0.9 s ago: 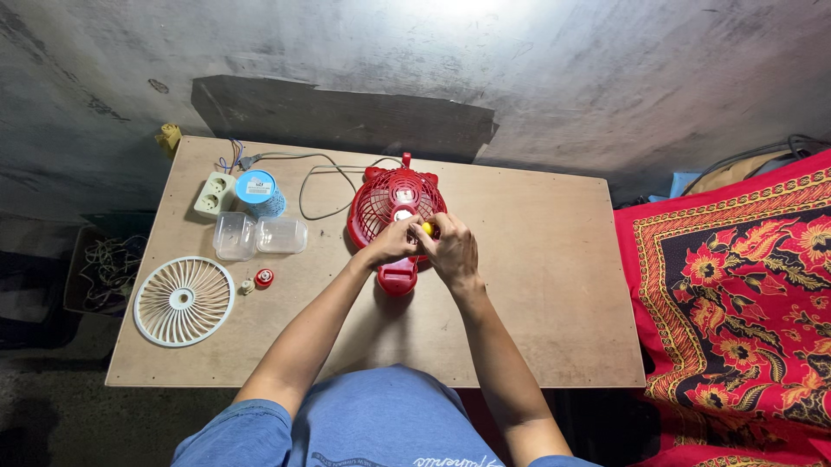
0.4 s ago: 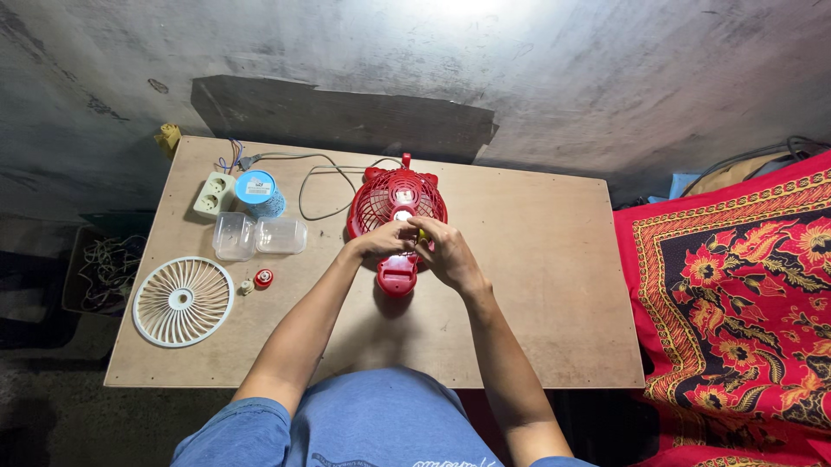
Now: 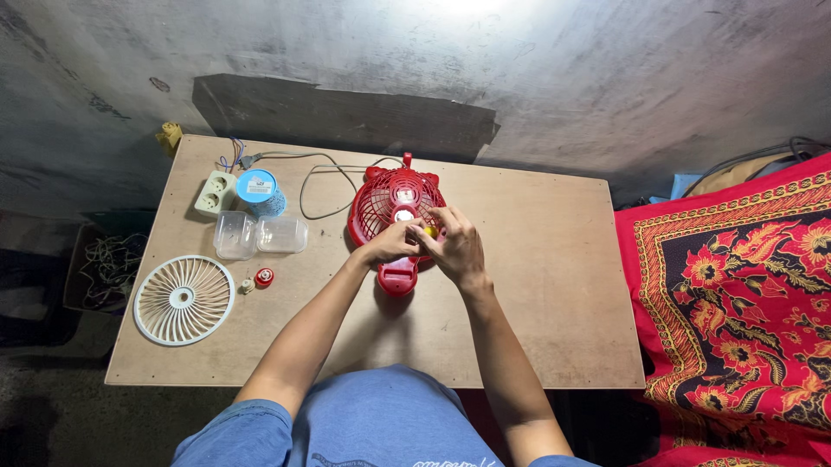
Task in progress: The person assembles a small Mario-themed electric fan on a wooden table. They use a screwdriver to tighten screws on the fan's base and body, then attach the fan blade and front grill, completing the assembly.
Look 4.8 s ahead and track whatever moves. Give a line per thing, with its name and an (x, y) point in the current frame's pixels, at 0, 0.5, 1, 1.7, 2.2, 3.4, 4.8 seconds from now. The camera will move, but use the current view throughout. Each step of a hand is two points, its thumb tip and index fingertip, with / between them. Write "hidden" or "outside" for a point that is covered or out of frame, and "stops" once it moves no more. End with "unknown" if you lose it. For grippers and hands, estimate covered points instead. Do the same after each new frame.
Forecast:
left hand: (420, 252)/(425, 242) (414, 250)/(431, 219) (418, 249)/(427, 237) (415, 245)/(431, 235) (426, 248)/(430, 227) (428, 248)/(426, 231) (423, 250)/(436, 217)
right hand: (415, 230)/(430, 213) (418, 240)/(416, 221) (422, 231)/(423, 210) (418, 238)/(416, 223) (418, 227)/(431, 212) (413, 229)/(432, 220) (422, 232)/(420, 215)

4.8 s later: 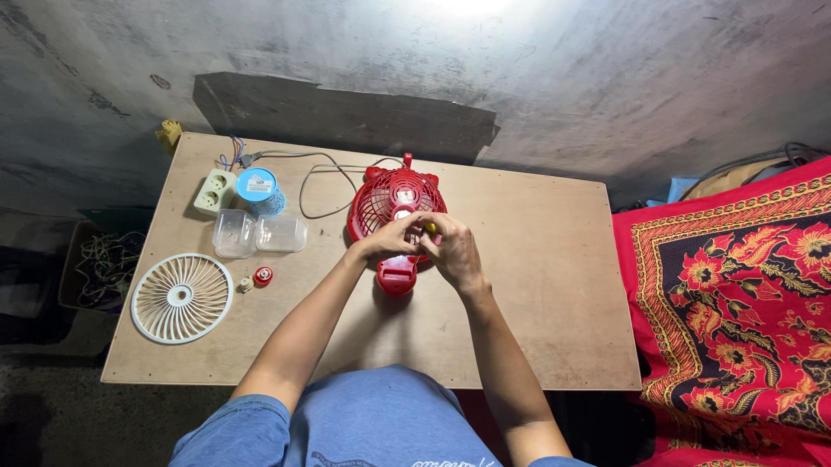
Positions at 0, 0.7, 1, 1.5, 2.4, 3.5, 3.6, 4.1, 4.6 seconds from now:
left hand: (423, 252)/(437, 218) (423, 249)/(427, 235) (424, 251)/(434, 223) (416, 249)/(429, 237) (415, 248)/(426, 245) (415, 247)/(427, 242) (418, 247)/(432, 235) (427, 247)/(424, 233) (414, 248)/(429, 245)

